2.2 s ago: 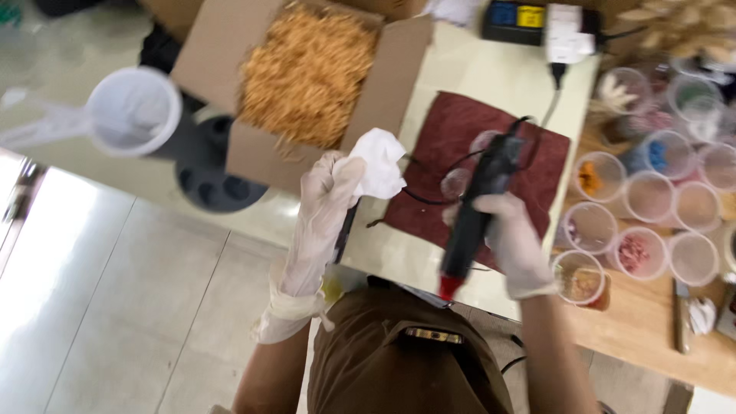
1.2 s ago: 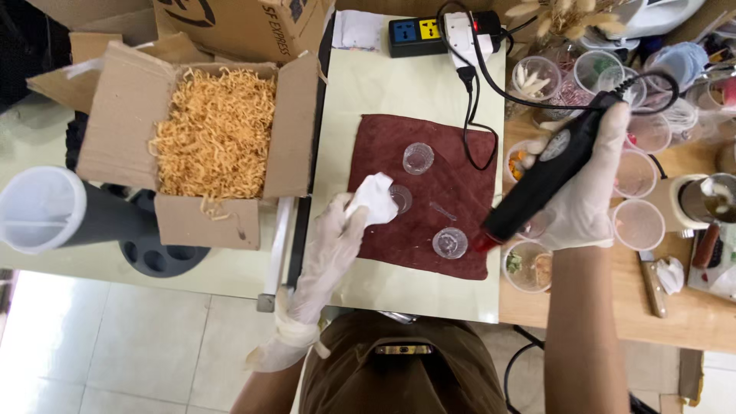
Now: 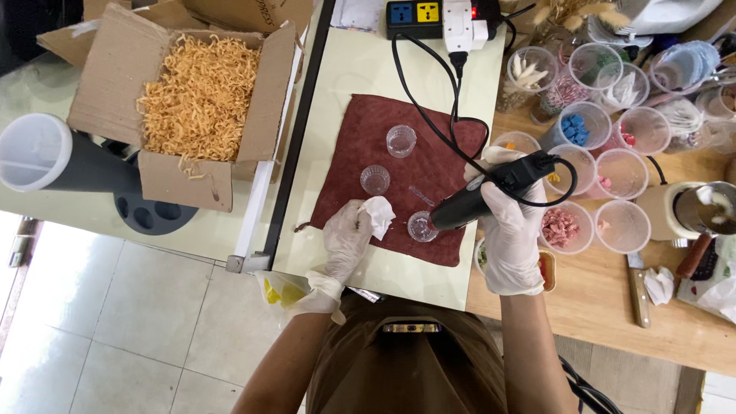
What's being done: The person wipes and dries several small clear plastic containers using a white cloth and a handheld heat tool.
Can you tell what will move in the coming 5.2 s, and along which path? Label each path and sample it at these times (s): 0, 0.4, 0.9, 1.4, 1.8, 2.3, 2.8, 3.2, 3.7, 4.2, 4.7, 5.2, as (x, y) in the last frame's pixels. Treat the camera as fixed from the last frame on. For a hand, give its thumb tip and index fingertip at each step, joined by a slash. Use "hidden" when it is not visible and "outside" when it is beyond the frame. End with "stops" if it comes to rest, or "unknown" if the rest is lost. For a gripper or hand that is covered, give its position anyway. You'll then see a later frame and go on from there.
black heat gun with red nozzle: (490, 192) (490, 197) (475, 198) (479, 198) (482, 205) (476, 216) (479, 223) (473, 222) (472, 228) stops
white wiping cloth: (377, 215) (379, 217) (380, 218) (381, 219) (381, 221) (377, 224) stops
left hand: (364, 210)/(365, 207) (365, 212)/(366, 207) (366, 215)/(366, 209) (367, 216)/(367, 209) (366, 217)/(367, 211) (365, 222)/(368, 213) stops
right hand: (489, 187)/(499, 156) (488, 191)/(499, 160) (469, 199)/(484, 165) (475, 193)/(488, 162) (478, 204)/(493, 176) (469, 213)/(497, 186) (485, 219)/(517, 195) (472, 220)/(503, 191) (467, 226)/(496, 198) (468, 231)/(498, 205) (465, 230)/(502, 204) (469, 228)/(506, 203)

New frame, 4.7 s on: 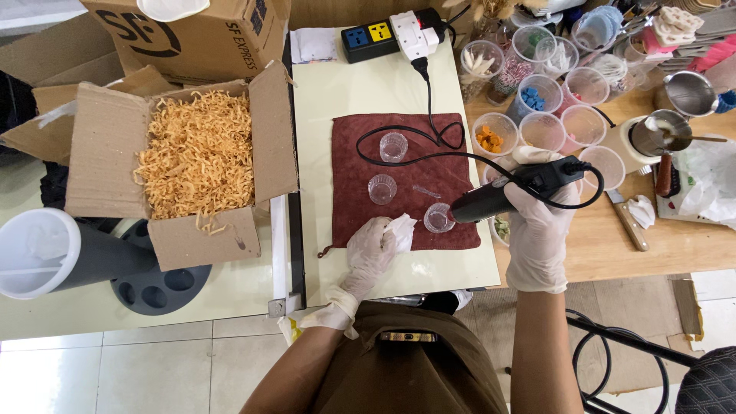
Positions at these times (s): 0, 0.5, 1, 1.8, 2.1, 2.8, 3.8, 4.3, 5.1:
black heat gun with red nozzle: (513, 190) (515, 189) (515, 190) (517, 191) (517, 190) (507, 189) (507, 186) (516, 184) (495, 168)
right hand: (510, 191)/(534, 159) (512, 188)/(537, 157) (512, 189)/(539, 158) (522, 183)/(547, 157) (521, 183)/(541, 154) (504, 181)/(526, 156) (503, 180)/(524, 152) (509, 176)/(534, 155) (490, 158)/(511, 136)

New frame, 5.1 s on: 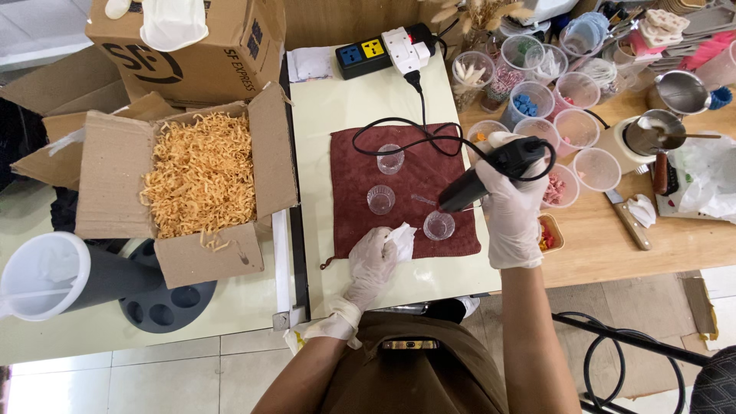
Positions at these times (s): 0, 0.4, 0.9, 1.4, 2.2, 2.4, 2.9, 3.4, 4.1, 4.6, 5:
black heat gun with red nozzle: (488, 175) (468, 186) (479, 205) (511, 199) (540, 202) (548, 201) (556, 197) (555, 195) (549, 188) (538, 173) (528, 170)
white wiping cloth: (400, 240) (400, 240) (401, 241) (402, 240) (410, 219) (443, 211) (461, 219) (438, 190) (432, 195) (442, 224) (431, 214)
small clear ribbed cup: (438, 225) (438, 225) (438, 225) (438, 225) (438, 225) (438, 225) (438, 225) (438, 225) (429, 210) (433, 220) (429, 214)
left hand: (388, 243)/(388, 234) (389, 242)/(388, 234) (391, 242)/(390, 233) (390, 242)/(390, 233) (408, 229)/(400, 221) (442, 215)/(440, 206) (452, 238)/(462, 215) (445, 221)/(446, 195) (446, 225)/(443, 188) (419, 189)/(454, 208) (412, 181)/(440, 196)
right hand: (482, 166)/(501, 143) (459, 181)/(476, 156) (469, 205)/(484, 179) (499, 195)/(517, 172) (550, 195)/(570, 172) (559, 192)/(576, 169) (570, 189)/(585, 164) (566, 187)/(582, 162) (561, 179)/(577, 154) (554, 168)/(583, 144) (536, 165)/(563, 135)

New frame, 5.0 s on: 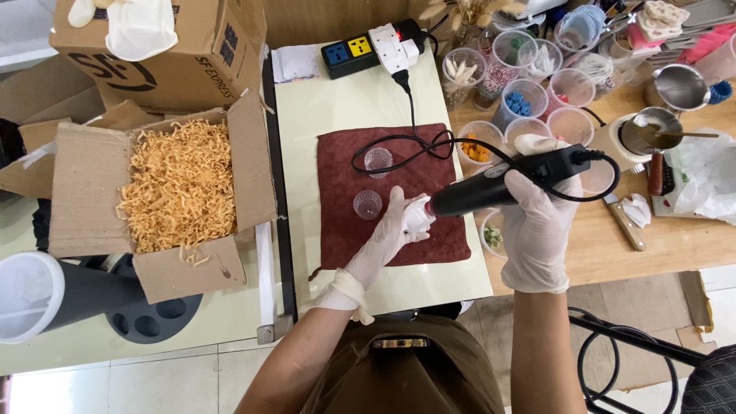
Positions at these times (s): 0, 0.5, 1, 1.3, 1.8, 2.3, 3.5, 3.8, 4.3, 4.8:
black heat gun with red nozzle: (506, 182) (509, 178) (499, 178) (493, 177) (488, 179) (496, 178) (504, 179) (506, 178) (497, 182) (480, 178)
white wiping cloth: (417, 217) (417, 210) (417, 208) (415, 209) (419, 217) (410, 211) (414, 212) (404, 196) (394, 198) (401, 204)
left hand: (397, 184)/(427, 198) (395, 186)/(419, 192) (398, 187)/(418, 189) (393, 187)/(422, 192) (404, 194)/(431, 201) (391, 190)/(421, 195) (396, 195)/(423, 197) (403, 197)/(419, 193) (396, 205)/(410, 197) (409, 190)/(414, 198)
right hand: (515, 177)/(542, 145) (519, 173)/(548, 143) (505, 175)/(532, 142) (492, 178)/(520, 144) (491, 178)/(520, 142) (499, 178)/(526, 144) (515, 173)/(538, 145) (513, 175)/(542, 141) (500, 177)/(528, 143) (484, 172)/(511, 137)

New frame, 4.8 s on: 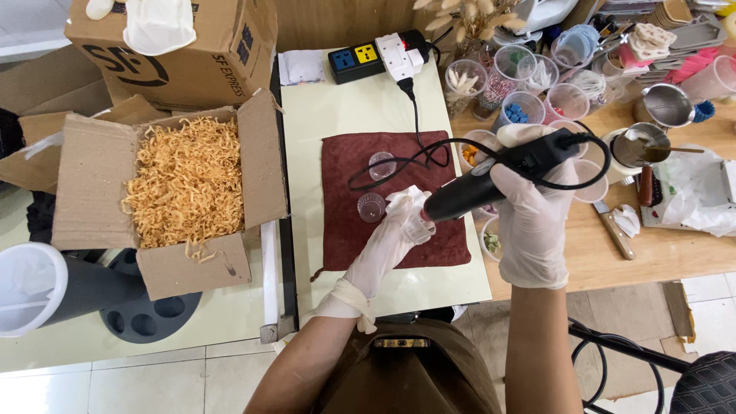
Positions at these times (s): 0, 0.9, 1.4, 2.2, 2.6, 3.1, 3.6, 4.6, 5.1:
black heat gun with red nozzle: (498, 177) (431, 173) (422, 175) (423, 165) (424, 156) stops
white wiping cloth: (407, 205) (345, 224) (360, 207) (441, 178) (432, 195) (430, 195) (427, 195) (409, 213) (445, 219)
small clear ribbed cup: (419, 228) (357, 240) (369, 224) (414, 239) (403, 237) (413, 243) (412, 237) (407, 240) (462, 229)
left hand: (416, 190)/(421, 199) (333, 217)/(362, 210) (346, 198)/(377, 191) (393, 192)/(444, 215) (382, 195)/(433, 208) (406, 203)/(435, 207) (397, 200)/(433, 195) (386, 187)/(427, 188) (416, 187)/(430, 166)
right hand: (501, 172)/(528, 138) (431, 123)/(431, 127) (414, 136)/(435, 116) (463, 173)/(454, 175) (454, 193)/(453, 172) (469, 188)/(456, 205) (448, 198)/(437, 200) (394, 236)/(420, 206) (469, 191)/(451, 189)

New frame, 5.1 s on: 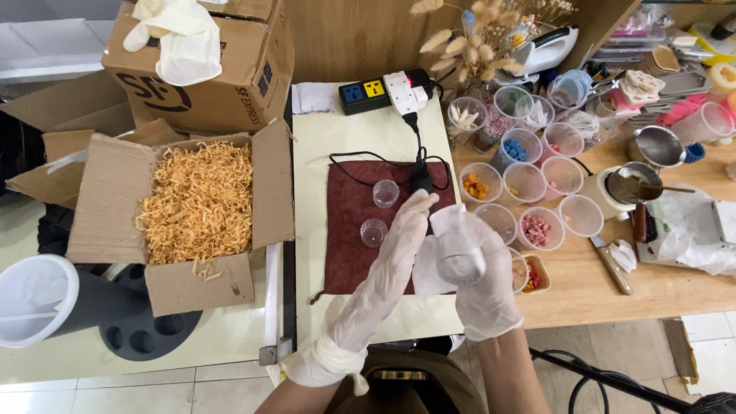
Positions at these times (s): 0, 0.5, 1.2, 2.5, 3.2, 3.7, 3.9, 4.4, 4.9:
white wiping cloth: (444, 250) (480, 223) (461, 216) (449, 234) (447, 231) (443, 240) (441, 242) (449, 241) (453, 241)
small clear ribbed cup: (460, 260) (471, 228) (458, 237) (430, 235) (432, 245) (423, 238) (426, 242) (432, 250) (437, 259)
left hand: (418, 218)/(431, 199) (432, 227)/(444, 215) (431, 224)/(439, 234) (429, 233)/(439, 216) (445, 262)/(440, 235) (429, 245)/(440, 212) (401, 228)/(442, 213) (456, 259)/(452, 240) (467, 272)/(454, 235)
right hand: (467, 224)/(450, 221) (492, 203)/(476, 202) (475, 196)/(454, 188) (463, 222)/(442, 225) (461, 213)/(435, 227) (459, 232)/(437, 235) (448, 242)/(429, 236) (467, 223)/(443, 213) (458, 210)/(444, 231)

